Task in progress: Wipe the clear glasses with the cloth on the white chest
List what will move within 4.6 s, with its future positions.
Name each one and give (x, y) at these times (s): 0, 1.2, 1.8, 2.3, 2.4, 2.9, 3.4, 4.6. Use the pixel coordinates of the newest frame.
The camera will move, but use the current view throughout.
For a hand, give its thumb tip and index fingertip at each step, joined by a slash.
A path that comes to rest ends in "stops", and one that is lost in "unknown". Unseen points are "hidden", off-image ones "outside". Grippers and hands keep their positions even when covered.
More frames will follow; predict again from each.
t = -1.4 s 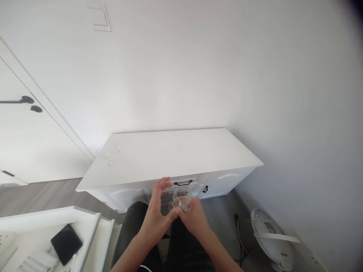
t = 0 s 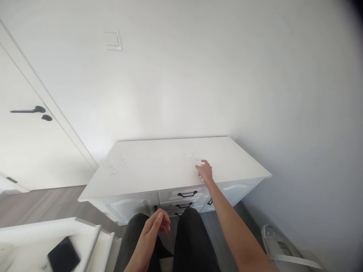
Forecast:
clear drinking glass: (200, 168) (195, 161) stops
clear drinking glass: (111, 167) (111, 171) (150, 166) (156, 167) (157, 166) (157, 168) (151, 167) hidden
light grey cloth: hidden hidden hidden hidden (198, 240) (186, 194) (150, 167) (153, 160)
left hand: (162, 211)/(168, 224) (116, 170)/(115, 171) (156, 172)/(155, 173) (163, 175)/(158, 168) (163, 176)/(159, 170) (163, 176)/(161, 170) (161, 178)/(161, 168) unknown

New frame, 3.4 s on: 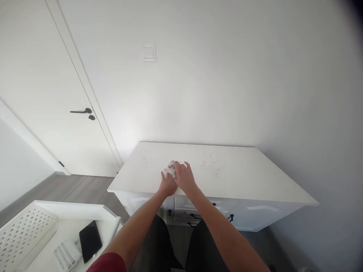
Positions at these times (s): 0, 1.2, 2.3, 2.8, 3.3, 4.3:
light grey cloth: (171, 168) (174, 163) (173, 164) (173, 163) (172, 164) (181, 165)
right hand: (176, 173)/(172, 164) (170, 171)/(169, 169) (171, 170)/(169, 168) (168, 171)/(169, 168) (169, 170)/(169, 166) (181, 168)/(180, 159)

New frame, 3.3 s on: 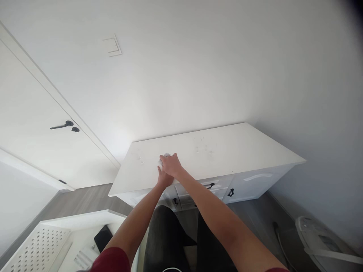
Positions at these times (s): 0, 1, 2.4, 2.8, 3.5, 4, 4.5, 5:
light grey cloth: (164, 158) (173, 157) (167, 164) (166, 155) (168, 138) (187, 161) (177, 149) (167, 153)
right hand: (162, 164)/(162, 160) (173, 159)/(171, 151) (166, 170)/(162, 161) (163, 168)/(159, 159) (168, 152)/(162, 141) (175, 138)/(180, 145) (175, 144)/(174, 146) (165, 169)/(155, 154)

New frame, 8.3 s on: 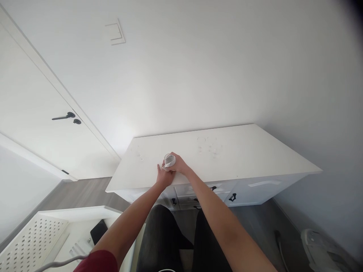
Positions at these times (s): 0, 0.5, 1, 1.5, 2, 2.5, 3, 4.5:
clear drinking glass: (169, 161) (169, 160) (186, 162) (169, 173) (161, 182) (146, 187) (163, 191) (205, 153)
light grey cloth: (169, 161) (169, 160) (186, 160) (176, 181) (172, 190) (177, 186) (179, 193) hidden
left hand: (175, 169)/(173, 160) (174, 174)/(174, 161) (177, 170)/(175, 162) (179, 171)/(177, 172) (173, 180)/(173, 179) (152, 177)/(152, 176) (174, 185)/(171, 181) (152, 185)/(153, 185)
right hand: (167, 168)/(168, 159) (167, 164)/(171, 160) (176, 160)/(180, 158) (170, 186)/(170, 180) (167, 196)/(168, 191) (185, 178)/(183, 176) (180, 183)/(178, 187) (201, 159)/(203, 159)

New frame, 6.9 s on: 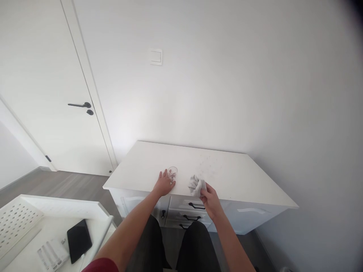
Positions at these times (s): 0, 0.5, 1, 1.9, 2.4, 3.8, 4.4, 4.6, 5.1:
light grey cloth: (197, 186) (187, 164) (177, 166) (167, 168) (171, 166) (171, 167) (168, 157) (175, 162) (168, 164)
right hand: (200, 186)/(196, 182) (190, 158)/(189, 161) (180, 165)/(178, 164) (172, 179)/(163, 173) (167, 177)/(164, 172) (161, 175)/(162, 171) (165, 168)/(165, 166) (166, 170)/(167, 163) (164, 171)/(165, 169)

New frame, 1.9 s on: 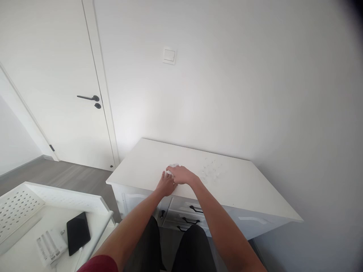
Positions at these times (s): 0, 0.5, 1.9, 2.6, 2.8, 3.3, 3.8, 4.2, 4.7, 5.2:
light grey cloth: (172, 168) (176, 167) (177, 167) (175, 157) (181, 162) (174, 164) (193, 165) (188, 173) (176, 171) (184, 172)
right hand: (176, 179)/(167, 173) (172, 177)/(168, 172) (167, 174)/(167, 171) (171, 168)/(170, 166) (171, 170)/(172, 163) (169, 171)/(170, 169) (196, 166)/(195, 166) (187, 177)/(193, 167) (180, 173)/(177, 166) (174, 177)/(179, 164)

